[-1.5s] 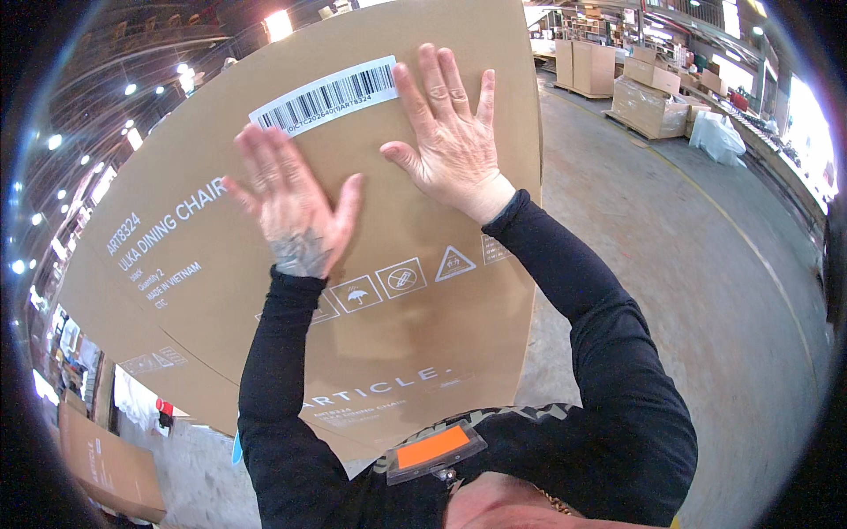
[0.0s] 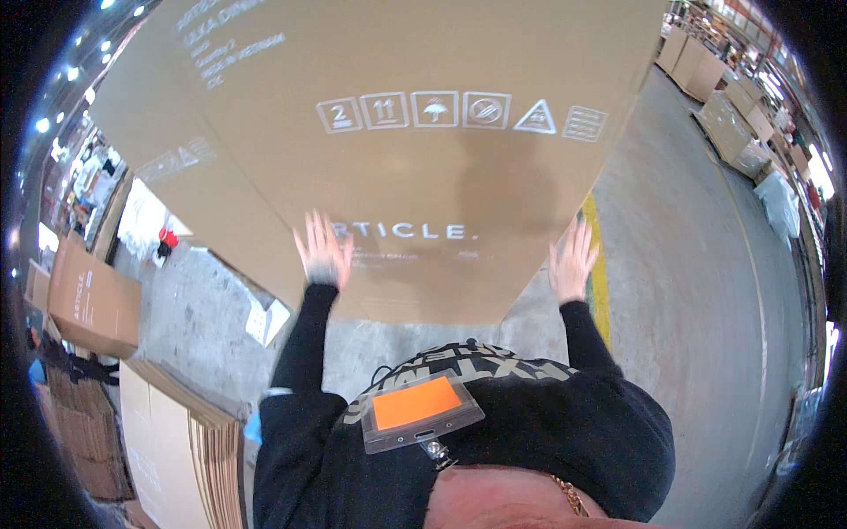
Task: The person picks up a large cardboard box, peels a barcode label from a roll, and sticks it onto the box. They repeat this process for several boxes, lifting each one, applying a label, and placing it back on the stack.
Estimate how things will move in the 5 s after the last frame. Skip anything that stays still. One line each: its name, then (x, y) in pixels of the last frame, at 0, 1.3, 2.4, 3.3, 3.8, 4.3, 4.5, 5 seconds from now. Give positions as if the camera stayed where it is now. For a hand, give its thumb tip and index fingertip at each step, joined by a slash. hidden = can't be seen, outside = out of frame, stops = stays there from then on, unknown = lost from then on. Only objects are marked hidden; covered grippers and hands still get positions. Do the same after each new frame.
large flattened cardboard box: (384, 152) (245, 190) stops
white barcode label: hidden hidden hidden (216, 262) (216, 262) (225, 279) (230, 303) (207, 281)
long strip of barcode labels: (269, 319) (269, 319) (261, 285) (243, 294) (240, 294) (248, 282) stops
left hand: (353, 234)/(322, 208) (278, 446)/(280, 457) (223, 258)/(220, 248) (217, 264)/(219, 262) (219, 266)/(221, 263) (215, 293)/(218, 286) (213, 307)/(216, 304) (206, 283)/(206, 282)
right hand: (543, 243)/(568, 218) (350, 315)/(356, 308) (232, 326)/(238, 321) (209, 261)/(210, 257) (209, 261)/(210, 260) (217, 300)/(220, 295) (222, 322)/(226, 318) (212, 266)/(212, 277)

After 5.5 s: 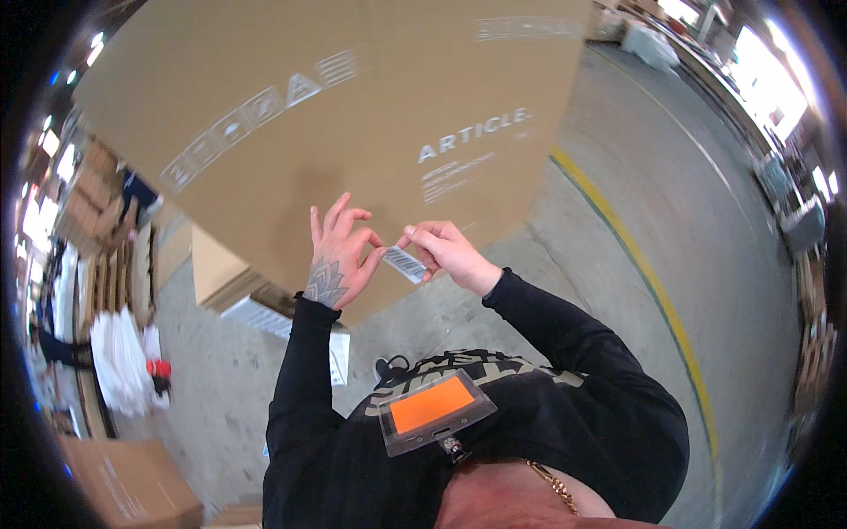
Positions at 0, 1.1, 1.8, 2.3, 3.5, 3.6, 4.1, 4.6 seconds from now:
white barcode label: (405, 264) (505, 219) (492, 201) (490, 192) (487, 186) stops
left hand: (377, 252)/(368, 251) (443, 220)/(434, 217) (464, 214)/(453, 214) (466, 197)/(456, 202) (465, 190)/(454, 196) (464, 190)/(453, 195) (463, 189)/(452, 197) (458, 190)/(443, 198)
right hand: (405, 228)/(396, 248) (571, 253)/(563, 246) (530, 201)/(532, 202) (523, 183)/(527, 183) (522, 178)/(526, 179) (522, 178)/(525, 179) (521, 178)/(526, 180) (532, 177)/(542, 184)

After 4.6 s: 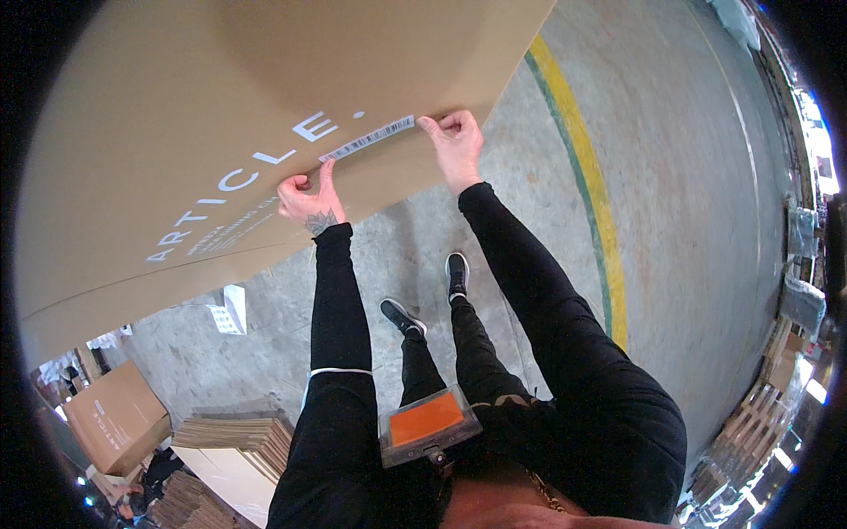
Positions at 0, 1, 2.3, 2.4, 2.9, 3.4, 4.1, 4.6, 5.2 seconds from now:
large flattened cardboard box: (232, 143) (232, 143) (114, 96) (148, 53) (235, 492) outside outside outside outside
white barcode label: (369, 138) (357, 150) (357, 150) (357, 150) hidden hidden hidden hidden hidden
left hand: (325, 161)/(308, 177) (311, 375)/(306, 373) (410, 461)/(384, 452) (508, 462)/(410, 466) outside outside outside outside unknown
right hand: (425, 119)/(442, 125) (541, 58)/(538, 55) (513, 27)/(512, 9) (529, 55)/(525, 38) (522, 495)/(516, 486) outside (145, 444)/(119, 318) (88, 403)/(95, 390) unknown

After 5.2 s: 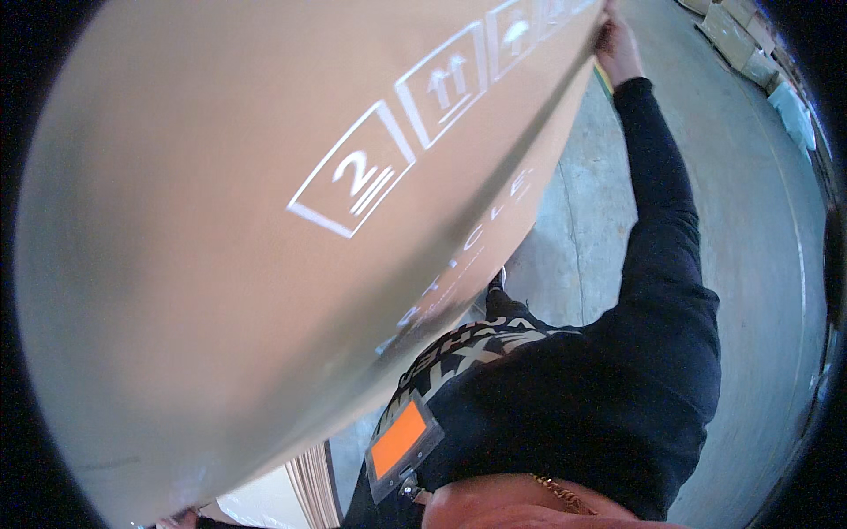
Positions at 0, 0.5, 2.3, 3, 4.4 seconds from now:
large flattened cardboard box: (278, 225) (341, 224) (401, 131) (410, 162) (410, 162)
long strip of barcode labels: (481, 118) (481, 118) (481, 118) (481, 118) (309, 286)
left hand: (155, 528)/(149, 516) (106, 409)/(113, 401) (145, 172)/(151, 181) (372, 486)/(368, 484) (271, 280)/(266, 270)
right hand: outside (667, 28)/(651, 29) (737, 98)/(731, 106) (382, 357)/(381, 345) (291, 275)/(293, 274)

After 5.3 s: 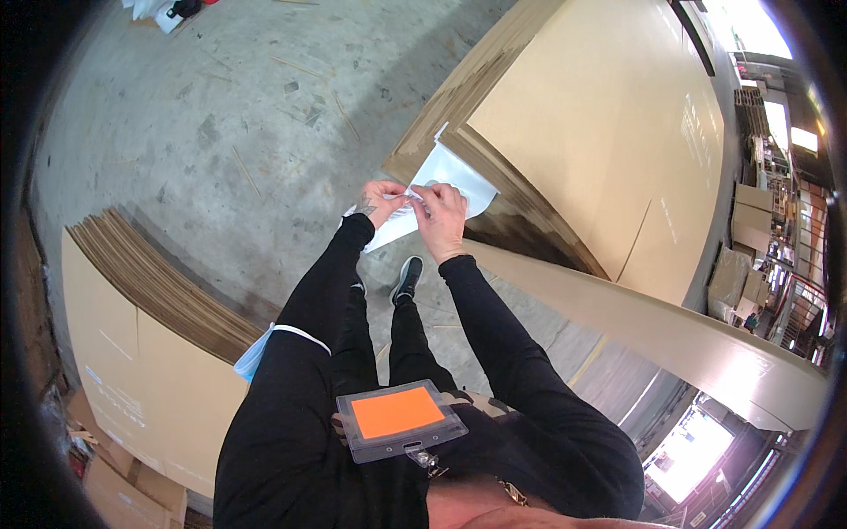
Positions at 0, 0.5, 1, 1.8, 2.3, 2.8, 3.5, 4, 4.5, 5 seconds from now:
white barcode label: (414, 196) (411, 195) (413, 194) (433, 256) (460, 296) (515, 385) (573, 458) (646, 458) (644, 440) (662, 414)
long strip of barcode labels: (434, 192) (433, 187) (430, 187) (397, 200) stops
left hand: (408, 199)/(406, 192) (407, 199)/(406, 192) (410, 196)/(410, 190) (350, 234)/(347, 214) (387, 283)/(384, 276) (503, 392)/(508, 396) (573, 461)/(574, 465) (640, 459)/(641, 461) (656, 447)/(657, 447) (673, 410)/(674, 409)
right hand: (416, 204)/(417, 190) (414, 200)/(414, 192) (418, 200)/(414, 189) (413, 302)/(412, 284) (473, 278)/(454, 286) (534, 382)/(510, 374) (590, 457)/(595, 438) (622, 450)/(622, 441) (637, 435)/(637, 429) (652, 419)/(653, 415)

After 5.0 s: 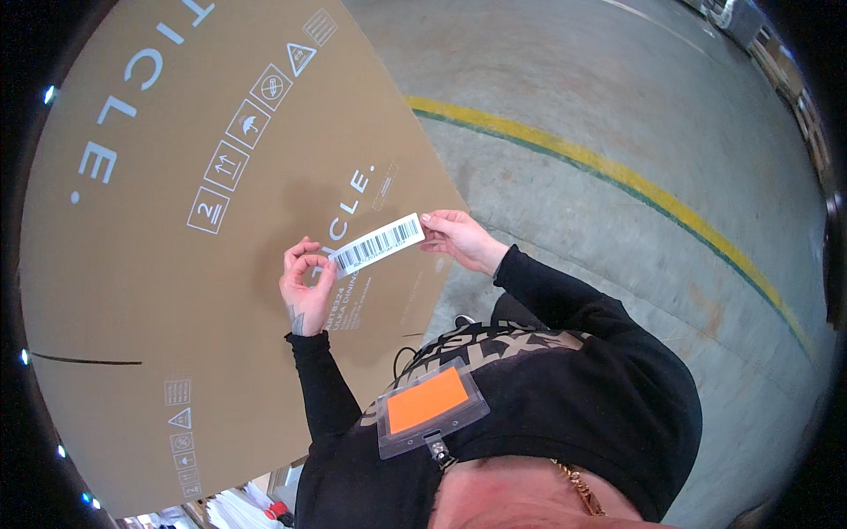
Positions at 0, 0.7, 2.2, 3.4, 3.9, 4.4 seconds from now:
large flattened cardboard box: (199, 245) (199, 245) (199, 245) (199, 245) (199, 245) (258, 258)
white barcode label: (377, 245) (397, 212) (386, 194) stops
left hand: (332, 265)/(328, 267) (381, 242)/(376, 248) (375, 221)/(373, 226) (371, 223)/(372, 235) (380, 227)/(375, 220) (411, 370)/(407, 380)
right hand: (424, 218)/(414, 226) (415, 189)/(416, 185) (398, 175)/(403, 170) (405, 160)/(414, 158) (397, 168)/(396, 174) (391, 90)/(388, 87)

